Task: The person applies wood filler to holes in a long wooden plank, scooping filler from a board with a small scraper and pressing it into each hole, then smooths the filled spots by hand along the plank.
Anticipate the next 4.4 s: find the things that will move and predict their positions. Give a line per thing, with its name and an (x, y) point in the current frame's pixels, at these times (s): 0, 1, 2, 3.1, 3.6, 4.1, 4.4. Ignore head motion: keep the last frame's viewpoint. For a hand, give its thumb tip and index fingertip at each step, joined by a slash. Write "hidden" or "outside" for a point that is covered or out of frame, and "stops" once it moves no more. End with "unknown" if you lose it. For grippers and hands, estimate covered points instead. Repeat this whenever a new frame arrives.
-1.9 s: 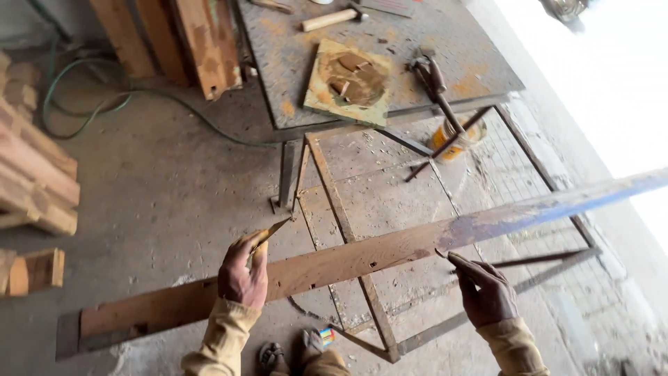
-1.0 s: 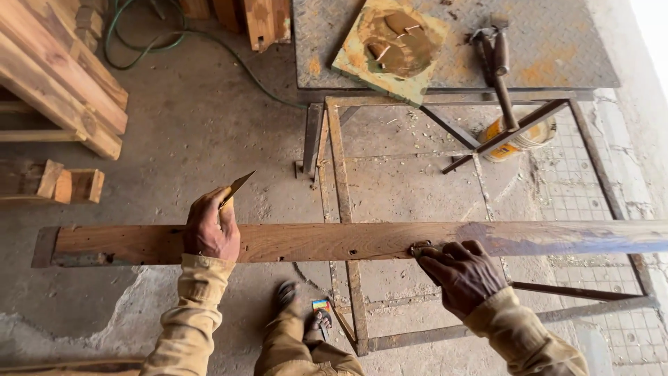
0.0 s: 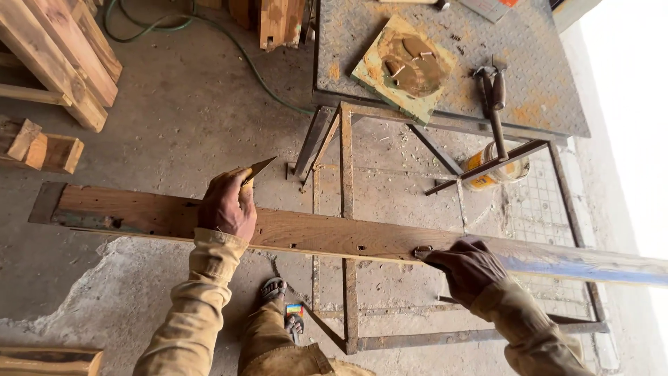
dark metal scraper: (426, 254) (430, 256) (416, 262) (414, 264) (419, 260) (410, 257) (406, 261)
right hand: (454, 267)/(424, 258) (442, 271)/(425, 257) (425, 283)/(404, 263) (425, 276)/(402, 259) (435, 274)/(415, 260) (430, 252)/(419, 251) (414, 263)/(400, 253)

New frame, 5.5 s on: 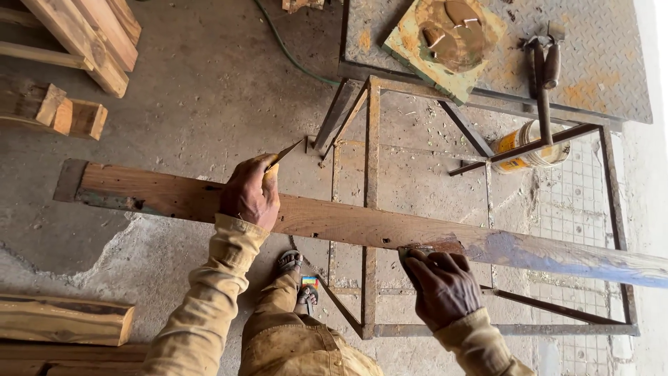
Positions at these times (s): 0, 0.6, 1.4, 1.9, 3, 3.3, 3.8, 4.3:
yellowish flat scraper: (283, 156) (281, 157) (285, 158) (284, 159) (289, 156) (281, 158) (290, 156) (300, 211)
dark metal scraper: (412, 260) (417, 269) (419, 245) (442, 249) (469, 313) (480, 287) (437, 268) (443, 277)
left hand: (273, 167)/(271, 156) (271, 169)/(270, 157) (275, 171)/(273, 159) (275, 172)/(274, 160) (283, 162)/(280, 154) (277, 165)/(276, 163) (278, 163)/(282, 153) (298, 208)/(302, 201)
right hand: (420, 270)/(405, 256) (435, 272)/(416, 260) (432, 242)/(426, 246) (444, 260)/(431, 244) (470, 321)/(469, 303) (482, 300)/(483, 282) (429, 319)/(434, 304) (405, 327)/(409, 316)

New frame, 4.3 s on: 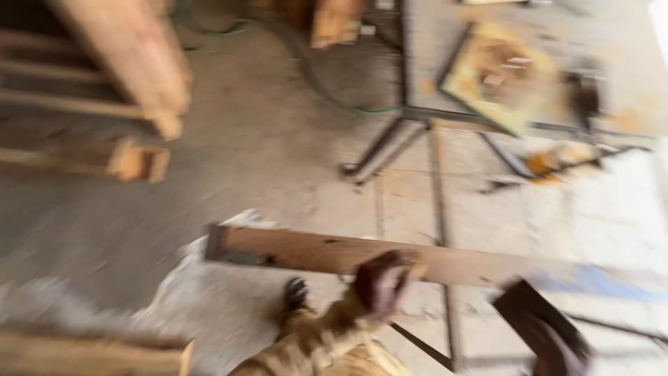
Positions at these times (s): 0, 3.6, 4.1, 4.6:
yellowish flat scraper: (415, 269) hidden hidden (314, 234)
dark metal scraper: (525, 310) (459, 108) (454, 117) (505, 130)
right hand: (498, 363)/(498, 351) (466, 112)/(464, 111) (462, 115)/(451, 112) (508, 137)/(502, 128)

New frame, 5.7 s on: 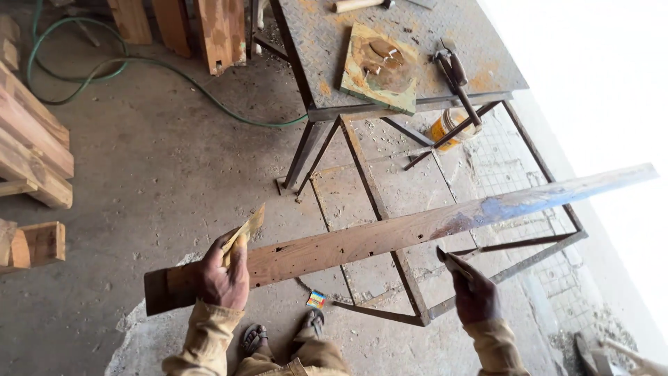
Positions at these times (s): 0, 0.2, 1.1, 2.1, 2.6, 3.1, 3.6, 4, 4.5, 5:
dark metal scraper: (452, 262) (437, 247) (417, 240) (418, 232) (411, 237) (419, 244) (378, 263) (376, 258) (390, 251) (368, 245)
right hand: (457, 272)/(454, 257) (442, 256)/(436, 239) (429, 252)/(412, 244) (422, 232)/(416, 229) (414, 240)/(398, 236) (422, 253)/(413, 239) (372, 276)/(369, 259) (375, 269)/(370, 260) (394, 256)/(381, 250) (377, 241)/(363, 245)

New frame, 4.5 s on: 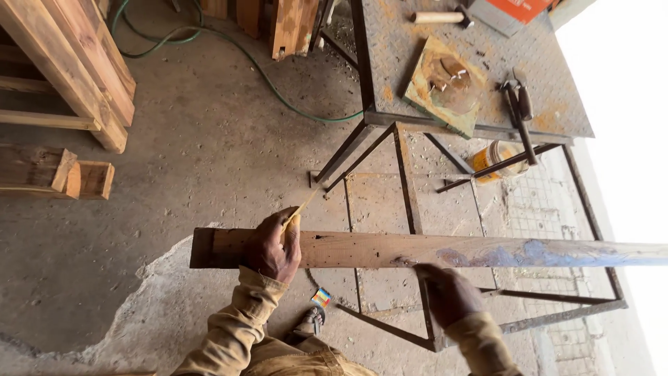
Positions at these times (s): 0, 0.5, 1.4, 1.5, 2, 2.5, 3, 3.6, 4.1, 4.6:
yellowish flat scraper: (301, 208) (298, 210) (303, 206) (303, 203) (296, 210) (299, 208) (304, 208) (207, 187) (199, 191) (200, 194)
dark metal scraper: (423, 270) (403, 259) (389, 256) (377, 255) (373, 258) (399, 244) (379, 250) (332, 237) (320, 239) (319, 240)
left hand: (295, 219)/(292, 209) (294, 218)/(293, 211) (297, 217)/(296, 210) (295, 217)/(294, 209) (293, 217)/(292, 208) (297, 216)/(295, 206) (298, 217)/(297, 209) (199, 196)/(198, 189) (196, 202)/(198, 195) (195, 202)/(192, 197)
right hand: (427, 276)/(414, 267) (413, 257)/(397, 257) (396, 266)/(385, 248) (382, 272)/(374, 254) (383, 267)/(372, 258) (401, 252)/(395, 247) (379, 250)/(375, 252) (337, 251)/(325, 232) (321, 252)/(314, 242) (333, 250)/(315, 239)

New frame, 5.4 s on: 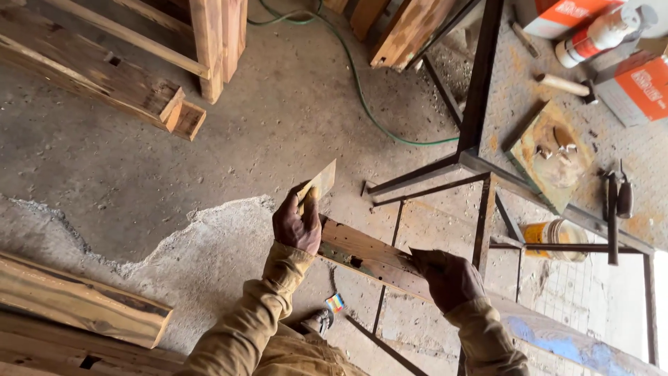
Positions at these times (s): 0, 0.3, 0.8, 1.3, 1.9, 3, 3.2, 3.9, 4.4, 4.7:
long wooden plank with blue paint: (499, 311) (499, 311) (499, 311) (499, 311) (499, 311) (499, 311) (499, 311) (499, 311) (492, 317) (509, 320)
yellowish flat scraper: (318, 184) (317, 184) (321, 183) (319, 175) (336, 181) (365, 188) (368, 191) (374, 211) (371, 220) (373, 219)
dark metal scraper: (422, 260) (406, 259) (450, 276) (447, 338) (415, 317) (375, 304) (372, 309) (376, 304) (368, 293) (363, 292)
left hand: (313, 192)/(312, 184) (312, 191)/(310, 184) (316, 187)/(314, 182) (316, 179)/(314, 175) (322, 185)/(325, 178) (360, 186)/(359, 190) (364, 190)/(363, 190) (366, 204)/(370, 206) (366, 211)/(367, 215) (364, 212)/(369, 217)
right hand: (421, 261)/(415, 257) (416, 263)/(403, 254) (450, 286)/(444, 268) (451, 352)/(454, 338) (408, 323)/(416, 308) (367, 307)/(378, 306) (363, 312)/(378, 309) (366, 303)/(381, 306) (364, 289)/(362, 292) (355, 286)/(356, 290)

